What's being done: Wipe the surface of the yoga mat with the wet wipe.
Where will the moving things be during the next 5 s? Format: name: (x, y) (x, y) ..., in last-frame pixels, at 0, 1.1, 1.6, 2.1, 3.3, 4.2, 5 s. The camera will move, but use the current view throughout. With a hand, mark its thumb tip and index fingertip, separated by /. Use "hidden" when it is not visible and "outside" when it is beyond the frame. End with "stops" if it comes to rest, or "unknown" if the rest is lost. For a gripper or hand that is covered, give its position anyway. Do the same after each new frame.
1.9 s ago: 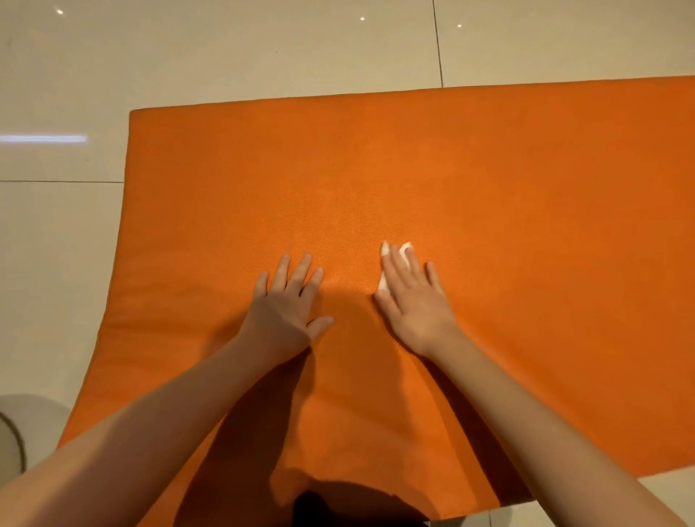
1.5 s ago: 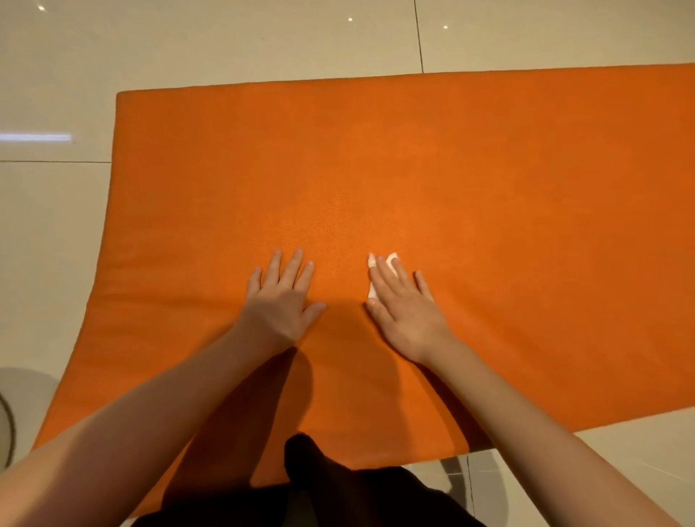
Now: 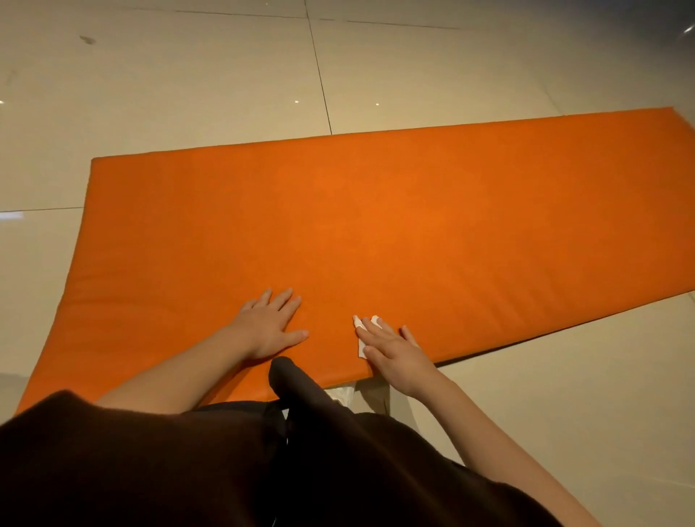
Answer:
white wet wipe: (368, 336) (361, 307) (359, 268) (339, 265) (322, 238) (323, 212) (319, 192)
left hand: (308, 332)/(299, 293) (312, 287)/(296, 267) (314, 289)/(296, 267) (314, 289)/(296, 266) (309, 269)/(291, 243) (306, 256)/(290, 245) (309, 235)/(297, 211)
right hand: (365, 343)/(352, 322) (364, 316)/(352, 292) (350, 279)/(349, 256) (333, 279)/(328, 256) (315, 252)/(313, 229) (322, 222)/(313, 205) (316, 202)/(310, 186)

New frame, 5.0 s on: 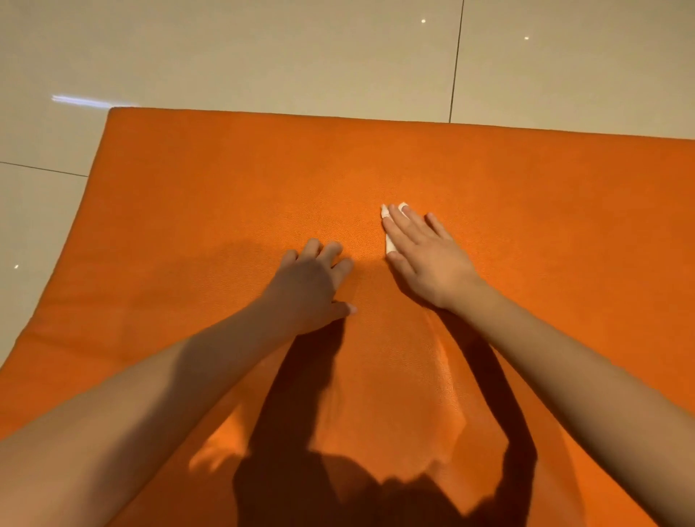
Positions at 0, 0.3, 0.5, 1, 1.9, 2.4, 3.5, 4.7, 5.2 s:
white wet wipe: (397, 228) (416, 206) (443, 178) (455, 144) (485, 173) (495, 220) (498, 305) (507, 457) outside
left hand: (360, 302)/(355, 251) (366, 279)/(370, 211) (364, 283)/(374, 215) (361, 280)/(371, 213) (371, 292)/(371, 216) (387, 301)/(381, 244) (386, 346)/(383, 283) (389, 422)/(379, 363) (401, 474)/(397, 398)
right hand: (387, 249)/(387, 211) (399, 226)/(408, 187) (428, 194)/(437, 161) (427, 155)/(449, 126) (467, 192)/(479, 157) (468, 238)/(489, 199) (485, 330)/(486, 286) (500, 480)/(490, 422) outside/(522, 502)

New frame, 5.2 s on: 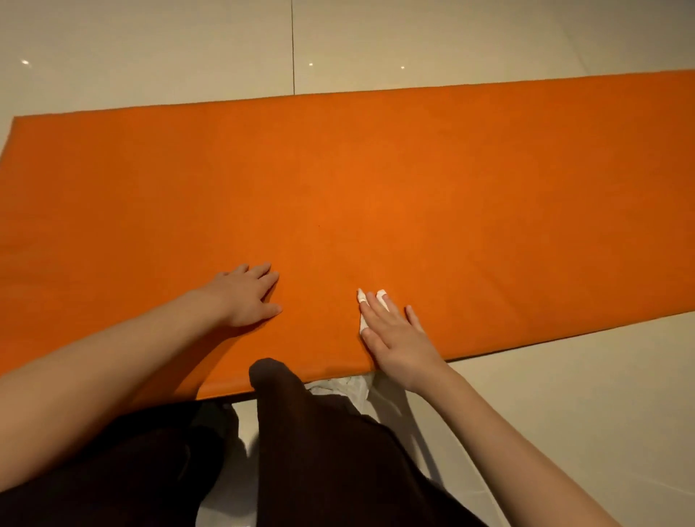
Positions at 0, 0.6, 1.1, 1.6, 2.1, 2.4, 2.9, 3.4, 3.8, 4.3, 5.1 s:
white wet wipe: (374, 311) (391, 341) (407, 316) (393, 311) (393, 283) (377, 276) (386, 248) (387, 222) (386, 217) (375, 204) (369, 160)
left hand: (283, 303)/(278, 266) (304, 332)/(306, 291) (320, 299)/(311, 275) (334, 294)/(322, 266) (335, 273)/(319, 243) (337, 275)/(321, 244) (332, 260)/(317, 227) (334, 259)/(317, 237) (333, 264)/(315, 241) (332, 259)/(316, 242) (328, 228)/(312, 213)
right hand: (364, 325)/(359, 293) (386, 356)/(375, 324) (404, 341)/(388, 313) (396, 330)/(379, 297) (392, 297)/(385, 261) (368, 291)/(366, 259) (372, 260)/(377, 230) (367, 233)/(380, 208) (373, 229)/(377, 205) (363, 218)/(366, 194) (359, 173)/(363, 148)

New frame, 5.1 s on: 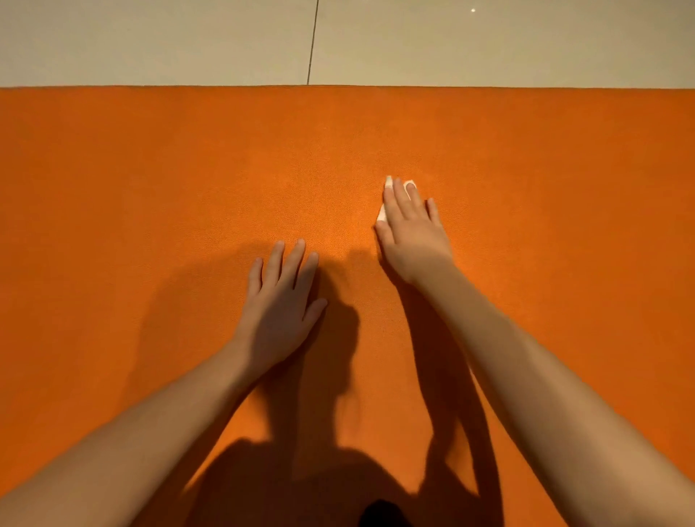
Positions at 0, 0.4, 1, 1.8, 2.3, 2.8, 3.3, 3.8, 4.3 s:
white wet wipe: (396, 201) (392, 193) (383, 173) (368, 111) (446, 101) (411, 157) (433, 190) (463, 224) (473, 266)
left hand: (322, 301)/(308, 266) (321, 267)/(313, 221) (328, 250)/(327, 178) (323, 245)/(322, 169) (327, 246)/(326, 170) (327, 248)/(330, 178) (336, 269)/(334, 191) (353, 296)/(342, 221) (355, 331)/(339, 256)
right hand: (380, 219)/(391, 180) (379, 213)/(384, 176) (365, 195)/(376, 156) (345, 129)/(363, 91) (417, 113)/(443, 83) (386, 177)/(404, 136) (416, 211)/(427, 173) (441, 240)/(457, 207) (448, 281)/(466, 246)

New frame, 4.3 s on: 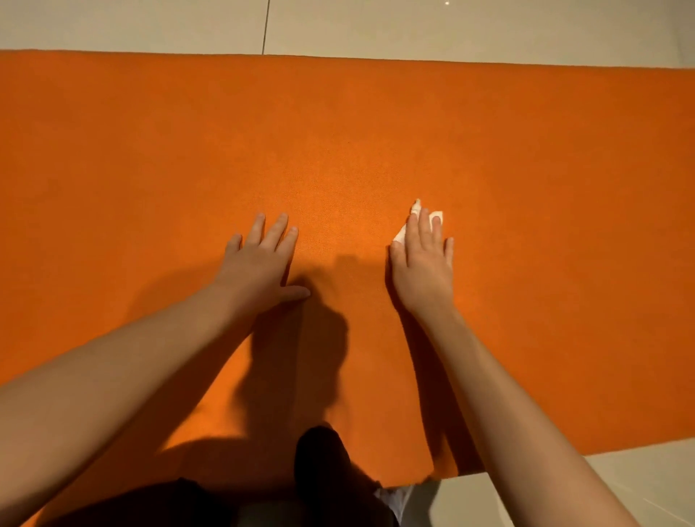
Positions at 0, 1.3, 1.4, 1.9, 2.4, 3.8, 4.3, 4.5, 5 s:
white wet wipe: (419, 227) (402, 358) (406, 382) (448, 409) (461, 420) (484, 365) (482, 320) (465, 334) (466, 277)
left hand: (309, 289)/(293, 220) (309, 341)/(294, 288) (311, 341)/(295, 289) (316, 372)/(309, 310) (321, 410)/(316, 347) (384, 338)/(367, 290) (388, 314)/(371, 268) (396, 321)/(370, 270) (397, 306)/(372, 258)
right hand: (395, 241)/(413, 209) (385, 378)/(388, 330) (397, 402)/(393, 353) (438, 428)/(434, 378) (449, 440)/(441, 392) (473, 384)/(475, 332) (456, 339)/(477, 292) (454, 365)/(448, 301) (448, 288)/(460, 250)

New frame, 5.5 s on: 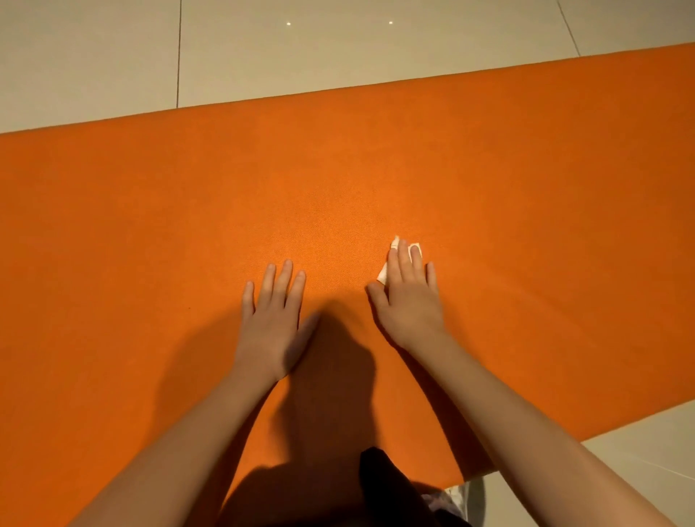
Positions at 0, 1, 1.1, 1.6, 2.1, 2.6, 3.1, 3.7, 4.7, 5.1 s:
white wet wipe: (400, 263) (349, 239) (369, 212) (360, 186) (338, 162) (326, 120) (353, 103) (375, 153) (412, 283) (429, 322)
left hand: (319, 309)/(299, 267) (313, 290)/(296, 256) (313, 288)/(296, 254) (304, 252)/(290, 224) (302, 208)/(285, 178) (301, 211)/(284, 173) (302, 209)/(285, 173) (325, 246)/(303, 195) (341, 334)/(330, 290) (354, 360)/(339, 309)
right hand: (371, 279)/(394, 242) (340, 263)/(337, 226) (355, 228)/(363, 194) (340, 201)/(352, 170) (322, 181)/(331, 144) (314, 136)/(317, 103) (326, 115)/(346, 86) (364, 172)/(367, 140) (393, 301)/(399, 263) (415, 342)/(414, 300)

